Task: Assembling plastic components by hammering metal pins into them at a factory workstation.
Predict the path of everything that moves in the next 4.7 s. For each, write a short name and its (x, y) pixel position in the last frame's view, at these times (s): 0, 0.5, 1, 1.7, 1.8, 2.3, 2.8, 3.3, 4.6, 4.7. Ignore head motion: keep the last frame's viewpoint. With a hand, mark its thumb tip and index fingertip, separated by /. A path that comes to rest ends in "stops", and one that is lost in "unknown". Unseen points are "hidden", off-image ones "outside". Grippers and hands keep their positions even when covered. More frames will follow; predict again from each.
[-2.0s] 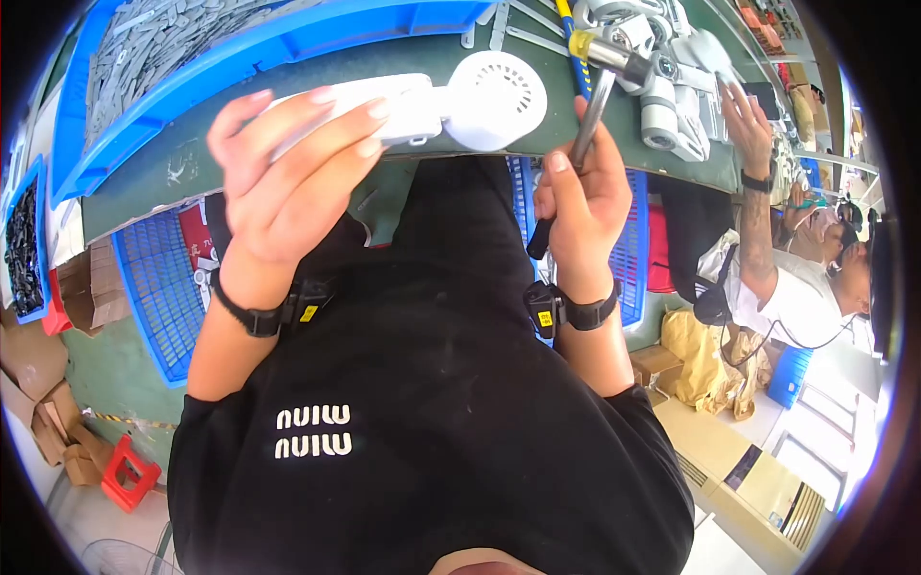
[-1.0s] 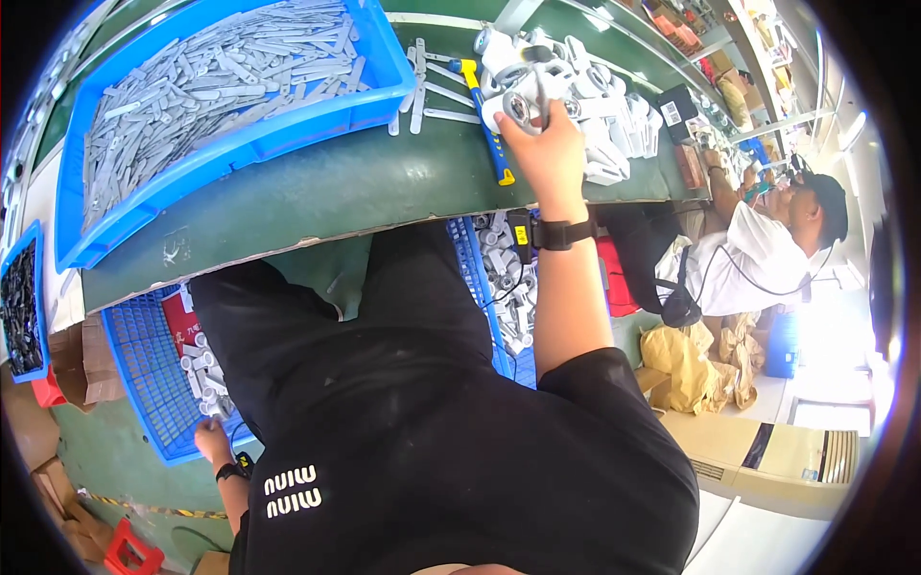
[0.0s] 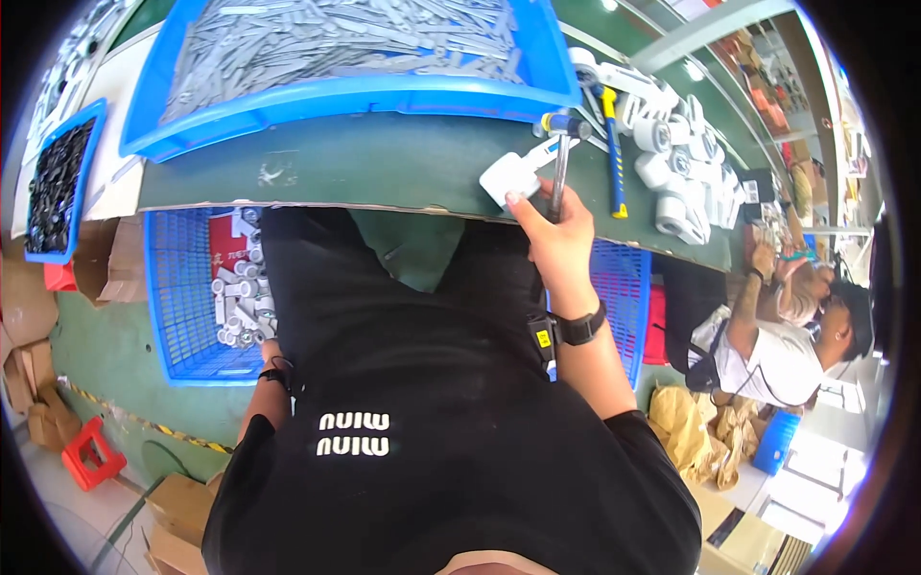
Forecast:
small mallet with yellow and black tips: (560, 170) (573, 175) (594, 148) (607, 168) (606, 164) (586, 164) (624, 177) (614, 169) stops
white handheld fan: (527, 168) (491, 151) (491, 151) (491, 151) (491, 151) (491, 151) (481, 144) (490, 149) (482, 154) (480, 155)
gray plastic strip: hidden hidden hidden hidden hidden hidden (566, 167) (559, 162) (570, 210) (569, 211)
left hand: (275, 340)/(274, 340) (270, 345)/(270, 346) (224, 303)/(225, 306) (250, 80)/(263, 68) (241, 83)/(252, 71) (467, 151)/(469, 138) (483, 160)/(475, 134) (504, 174)/(526, 143) (506, 179)/(508, 169) (505, 178)/(507, 169)
right hand: (512, 193)/(531, 185) (547, 193)/(543, 172) (577, 165)/(567, 149) (577, 182)/(576, 160) (571, 179)/(576, 157) (557, 183)/(555, 155) (595, 170)/(588, 168) (580, 162)/(575, 166) (574, 187)/(572, 177) (575, 187)/(573, 176)

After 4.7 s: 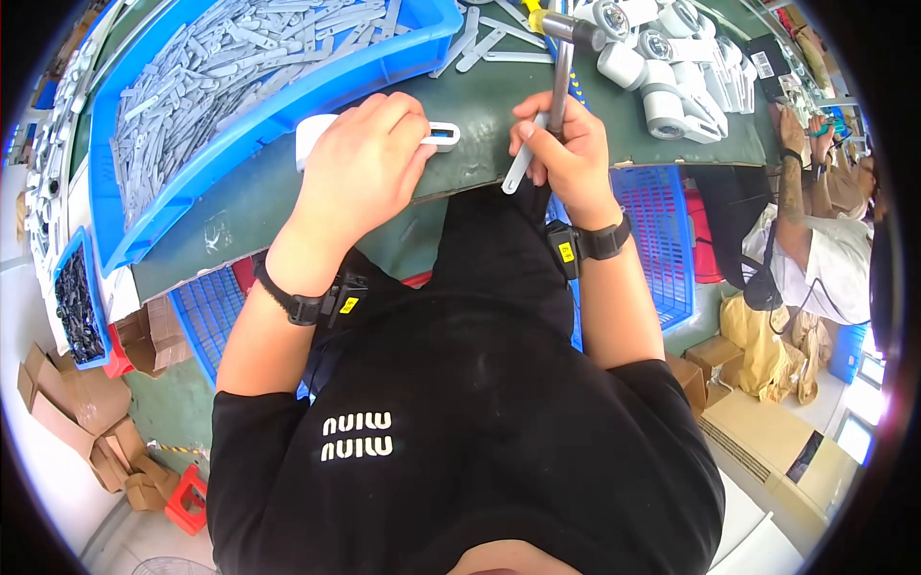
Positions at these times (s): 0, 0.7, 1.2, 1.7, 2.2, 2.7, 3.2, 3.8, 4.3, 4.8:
small mallet with yellow and black tips: (558, 89) (552, 83) (544, 83) (513, 115) (470, 100) (458, 90) (459, 90) (488, 135) (463, 137) (507, 156)
white handheld fan: (377, 139) (386, 128) (390, 142) (380, 145) (370, 147) (384, 145) (381, 146) (388, 147) (382, 148) (407, 149)
gray plastic strip: (524, 154) (517, 146) (503, 137) (459, 123) (402, 133) (407, 133) (420, 125) (427, 129) (423, 133) (419, 133)
left hand: (426, 148)/(419, 138) (395, 146)/(390, 113) (404, 172)/(398, 129) (387, 166)/(378, 104) (388, 161)/(371, 127) (389, 155)/(376, 153) (418, 152)/(412, 131) (410, 148)/(406, 144) (412, 148)/(408, 142) (413, 188)/(440, 165)
right hand: (520, 123)/(514, 111) (524, 113)/(511, 101) (525, 103)/(525, 95) (488, 106)/(489, 96) (440, 108)/(443, 96) (439, 119)/(443, 97) (432, 124)/(437, 114) (506, 177)/(497, 120) (496, 177)/(481, 119) (516, 195)/(507, 136)

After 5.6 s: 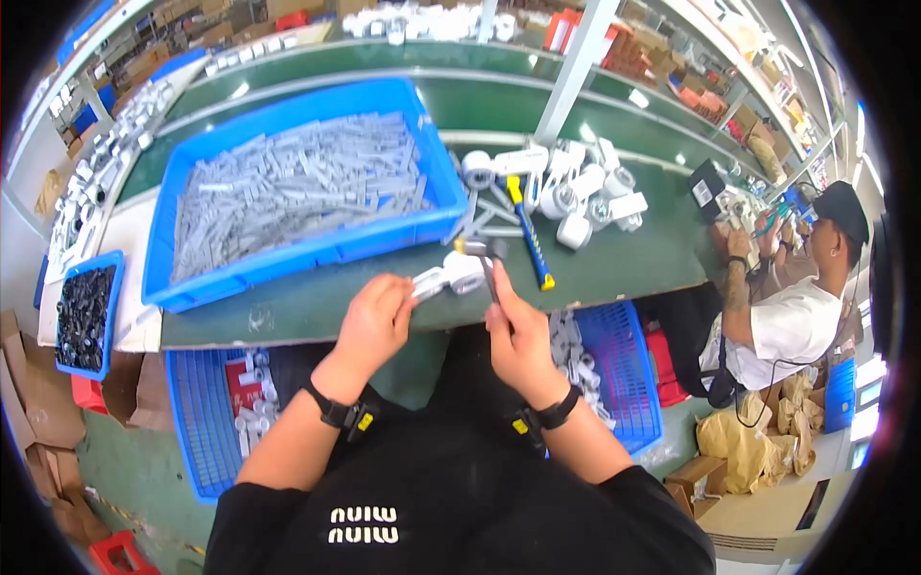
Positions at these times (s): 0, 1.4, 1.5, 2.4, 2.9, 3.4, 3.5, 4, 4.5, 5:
small mallet with yellow and black tips: (491, 276) (445, 286) (446, 287) (432, 298) (477, 279) (445, 298) (460, 293) (426, 303) (418, 308) (503, 247)
white handheld fan: (443, 277) (434, 282) (436, 282) (434, 285) (437, 282) (434, 284) (435, 284) (434, 283) (440, 280) (364, 280)
gray plastic strip: (427, 282) (408, 293) (409, 293) (401, 297) (413, 291) (407, 293) (409, 293) (402, 296) (418, 287) hidden
left hand: (412, 300)/(411, 290) (413, 307)/(390, 275) (413, 302)/(389, 269) (413, 305)/(393, 275) (416, 303)/(404, 291) (415, 301)/(392, 272) (415, 302)/(392, 273) (414, 303)/(391, 273) (416, 309)/(391, 266) (398, 285)/(395, 247)
right hand: (490, 313)/(482, 268) (467, 332)/(449, 288) (465, 327)/(451, 280) (465, 337)/(442, 294) (494, 323)/(485, 279) (481, 331)/(453, 288) (478, 333)/(454, 288) (458, 335)/(432, 291) (451, 333)/(426, 296) (497, 269)/(486, 246)

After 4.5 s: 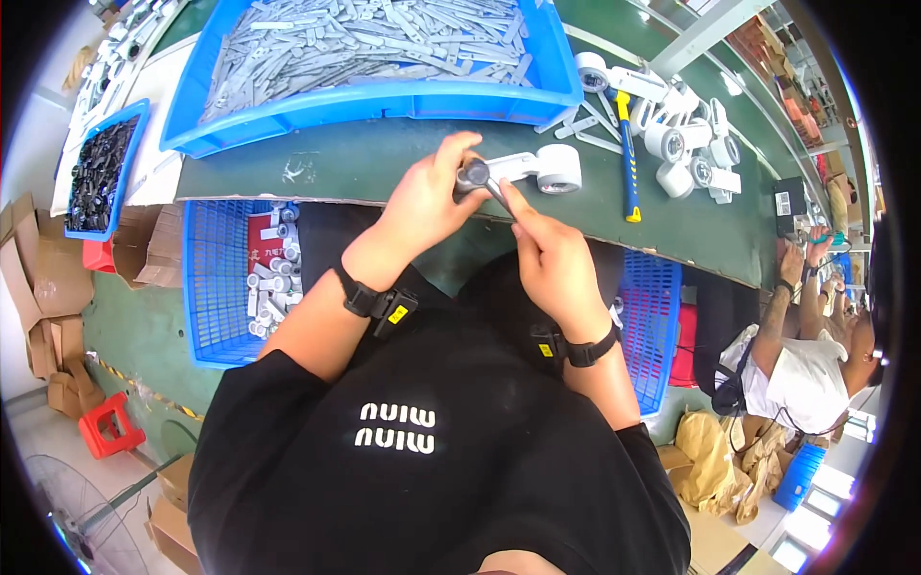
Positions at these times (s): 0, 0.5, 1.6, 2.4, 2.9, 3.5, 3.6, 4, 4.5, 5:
small mallet with yellow and black tips: (495, 193) (603, 158) (589, 166) (576, 165) (555, 145) (540, 151) (537, 152) (532, 146) stops
white handheld fan: (522, 168) (437, 144) (454, 156) (463, 152) (457, 159) stops
left hand: (488, 192)/(474, 135) (479, 159)/(489, 115) (407, 60)/(412, 51) (475, 165)/(484, 136) (477, 168)/(478, 138) (476, 170)/(469, 158) (476, 169)/(469, 159) (469, 163)/(465, 156) (494, 166)/(491, 155) (497, 171)/(492, 161)
right hand: (523, 231)/(510, 181) (591, 179)/(583, 149) (570, 186)/(566, 160) (547, 172)/(536, 165) (532, 157)/(518, 154) (523, 163)/(520, 160) (522, 163)/(521, 159) (516, 161)/(516, 171) stops

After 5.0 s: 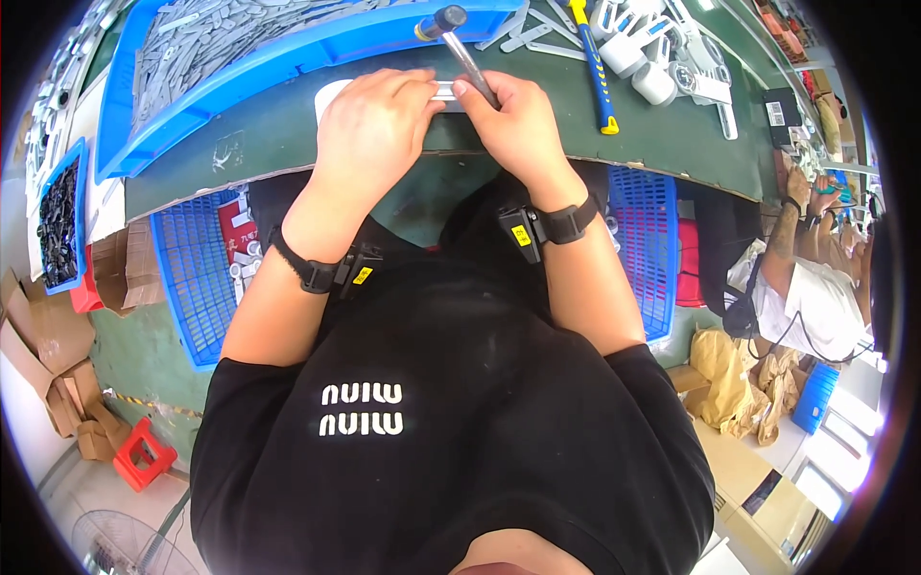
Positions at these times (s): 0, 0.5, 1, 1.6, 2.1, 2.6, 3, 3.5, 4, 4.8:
small mallet with yellow and black tips: (469, 66) (569, 119) (515, 96) (498, 105) (555, 123) (588, 117) (604, 119) (525, 107) (511, 103) (505, 109)
white handheld fan: (396, 99) (401, 102) (404, 100) (399, 100) (477, 105) stops
gray plastic strip with slot: (440, 91) (447, 91) (448, 91) (445, 93) (465, 115) (459, 94) (459, 93) (450, 93) stops
left hand: (436, 101)/(428, 91) (430, 101)/(428, 96) (438, 103)/(432, 97) (436, 103)/(426, 94) (441, 141)/(463, 124) (434, 111)/(443, 94) (433, 108)/(447, 91) (436, 108)/(441, 91) (441, 112)/(440, 84) (444, 113)/(438, 76)
right hand: (457, 86)/(463, 96) (552, 151)/(553, 90) (539, 143)/(529, 90) (522, 144)/(507, 93) (551, 156)/(553, 105) (575, 160)/(583, 102) (577, 161)/(585, 108) (546, 156)/(543, 101) (519, 151)/(506, 99) (514, 153)/(497, 87)

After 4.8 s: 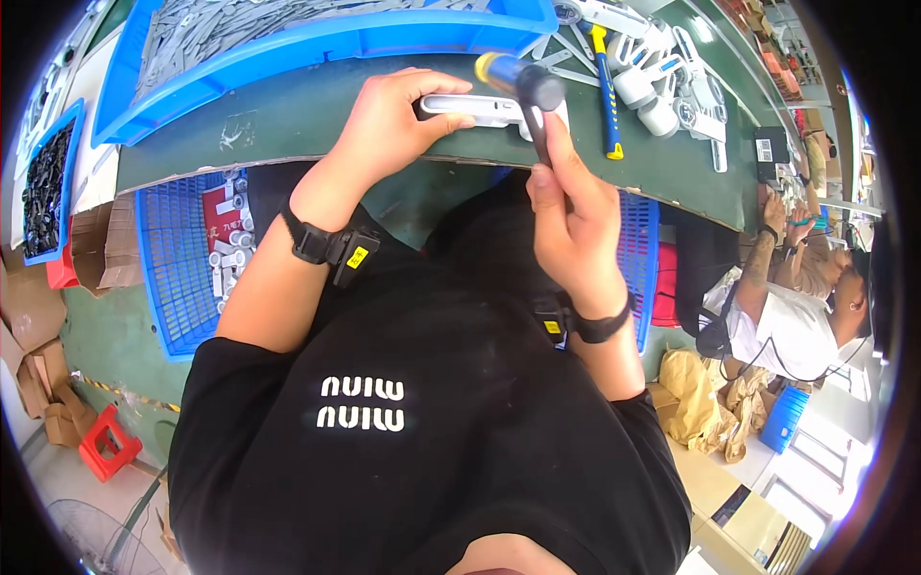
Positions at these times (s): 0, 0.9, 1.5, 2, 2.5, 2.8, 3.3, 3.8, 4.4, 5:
small mallet with yellow and black tips: (535, 126) (545, 124) (619, 119) (664, 105) (717, 150) (573, 156) (516, 119) (593, 97) (549, 90) (523, 104)
white handheld fan: (492, 111) (497, 112) (500, 114) (225, 256) (237, 302) hidden hidden hidden hidden hidden
white handheld fan: (662, 106) (662, 106) (662, 106) (657, 100) (674, 116) (559, 146) (432, 63) (425, 68) (430, 109) (439, 109)
left hand: (467, 121)/(465, 85) (470, 121)/(456, 79) (459, 124)/(454, 103) (188, 255)/(198, 254) (232, 310)/(238, 319) (273, 301)/(266, 306) (241, 282)/(241, 282) (369, 72)/(335, 72) (366, 142)/(380, 78) (427, 134)/(432, 124)
right hand: (535, 168)/(533, 105) (561, 179)/(565, 126) (614, 146)/(612, 122) (640, 104)/(671, 107) (679, 139)/(685, 138) (551, 169)/(580, 151) (510, 134)/(505, 95) (555, 109)/(545, 102) (519, 114)/(517, 96) (499, 138)/(505, 114)

